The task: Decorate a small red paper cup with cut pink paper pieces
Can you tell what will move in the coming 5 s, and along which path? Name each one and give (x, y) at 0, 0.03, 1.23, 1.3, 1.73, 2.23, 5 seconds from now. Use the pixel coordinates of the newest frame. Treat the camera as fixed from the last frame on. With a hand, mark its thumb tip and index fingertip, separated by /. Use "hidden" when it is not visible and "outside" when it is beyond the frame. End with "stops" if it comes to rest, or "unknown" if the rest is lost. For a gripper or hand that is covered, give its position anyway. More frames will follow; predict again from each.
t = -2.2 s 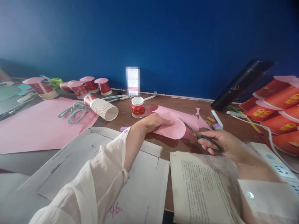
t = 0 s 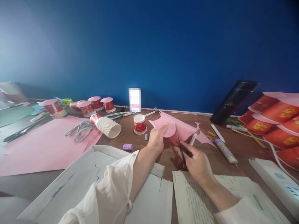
black-handled scissors: (180, 147) (180, 147) (186, 143) (186, 143) (185, 145) (183, 149) (186, 148)
left hand: (168, 123)/(167, 125) (168, 123)/(167, 125) (170, 128)/(172, 127) (170, 128)/(171, 127) (165, 123)/(164, 124) (165, 126)/(160, 126) unknown
right hand: (173, 151)/(173, 142) (173, 151)/(173, 142) (182, 145)/(178, 143) (182, 145)/(178, 142) (179, 146)/(177, 143) (178, 151)/(177, 144) (183, 153)/(180, 152)

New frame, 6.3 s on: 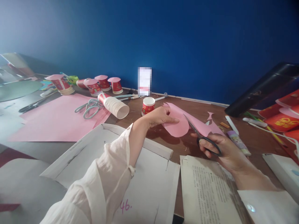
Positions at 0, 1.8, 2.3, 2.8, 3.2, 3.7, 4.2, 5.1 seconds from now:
pink paper sheet with curved cutouts: (185, 121) (184, 122) (185, 121) (183, 122) (185, 123) (186, 123) (187, 121) (198, 109)
black-handled scissors: hidden (201, 138) (207, 141) (205, 144) (204, 142) (202, 140) (202, 139) (207, 127)
left hand: (180, 122)/(176, 118) (179, 118)/(171, 116) (178, 120)/(173, 118) (179, 120)/(175, 118) (181, 121)/(179, 118) (183, 125)/(182, 121) (185, 125)/(184, 122) (200, 112)/(198, 116)

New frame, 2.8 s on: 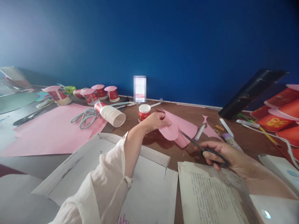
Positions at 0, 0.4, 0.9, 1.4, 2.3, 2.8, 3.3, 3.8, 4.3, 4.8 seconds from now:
pink paper sheet with curved cutouts: (178, 128) (180, 128) (181, 128) (181, 127) (191, 114) (187, 119) (187, 122) stops
black-handled scissors: (200, 148) (200, 146) (198, 145) (197, 144) (201, 131) (197, 133) (196, 134) (195, 137) stops
left hand: (174, 126)/(170, 123) (175, 127)/(174, 123) (178, 131)/(177, 126) (179, 130)/(179, 127) (192, 118)/(192, 121) (186, 119)/(182, 121) (182, 115)/(180, 118) (182, 114)/(176, 118) stops
right hand: (199, 151)/(193, 150) (200, 150)/(192, 150) (199, 149)/(189, 139) (197, 150)/(188, 145) (199, 134)/(195, 136) (194, 138)/(190, 138) (193, 138)/(188, 136) (191, 141)/(188, 143) (193, 140)/(188, 139) (194, 141)/(187, 137)

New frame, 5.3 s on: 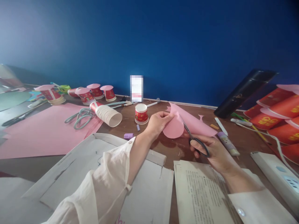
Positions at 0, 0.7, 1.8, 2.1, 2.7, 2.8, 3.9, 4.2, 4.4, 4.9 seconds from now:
pink paper sheet with curved cutouts: (182, 122) (183, 122) (185, 119) (179, 121) (181, 121) (180, 121) (176, 118) (179, 119) (178, 121) (177, 124)
left hand: (178, 113)/(172, 118) (177, 114)/(172, 118) (186, 118)/(183, 120) (183, 118)/(180, 122) (181, 118)/(177, 122) unknown
right hand: (189, 140)/(183, 136) (189, 140)/(184, 139) (189, 134)/(185, 132) (183, 138)/(182, 134) (186, 138)/(182, 133) (187, 137)/(182, 132) (188, 143)/(187, 139) (189, 142)/(188, 140) (189, 141)/(186, 138) (189, 141)/(183, 134)

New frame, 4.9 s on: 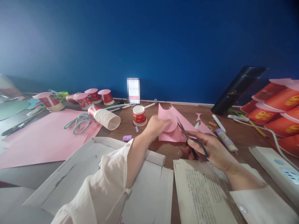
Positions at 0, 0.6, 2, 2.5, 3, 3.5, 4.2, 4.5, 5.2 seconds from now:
pink paper sheet with curved cutouts: (175, 123) (176, 123) (178, 121) (178, 121) (178, 121) (178, 121) (180, 121) stops
left hand: (173, 122)/(171, 122) (177, 123)/(175, 122) (177, 120)/(175, 121) (177, 120)/(176, 119) (177, 120)/(175, 120) (178, 122)/(175, 120) (179, 123)/(176, 122) stops

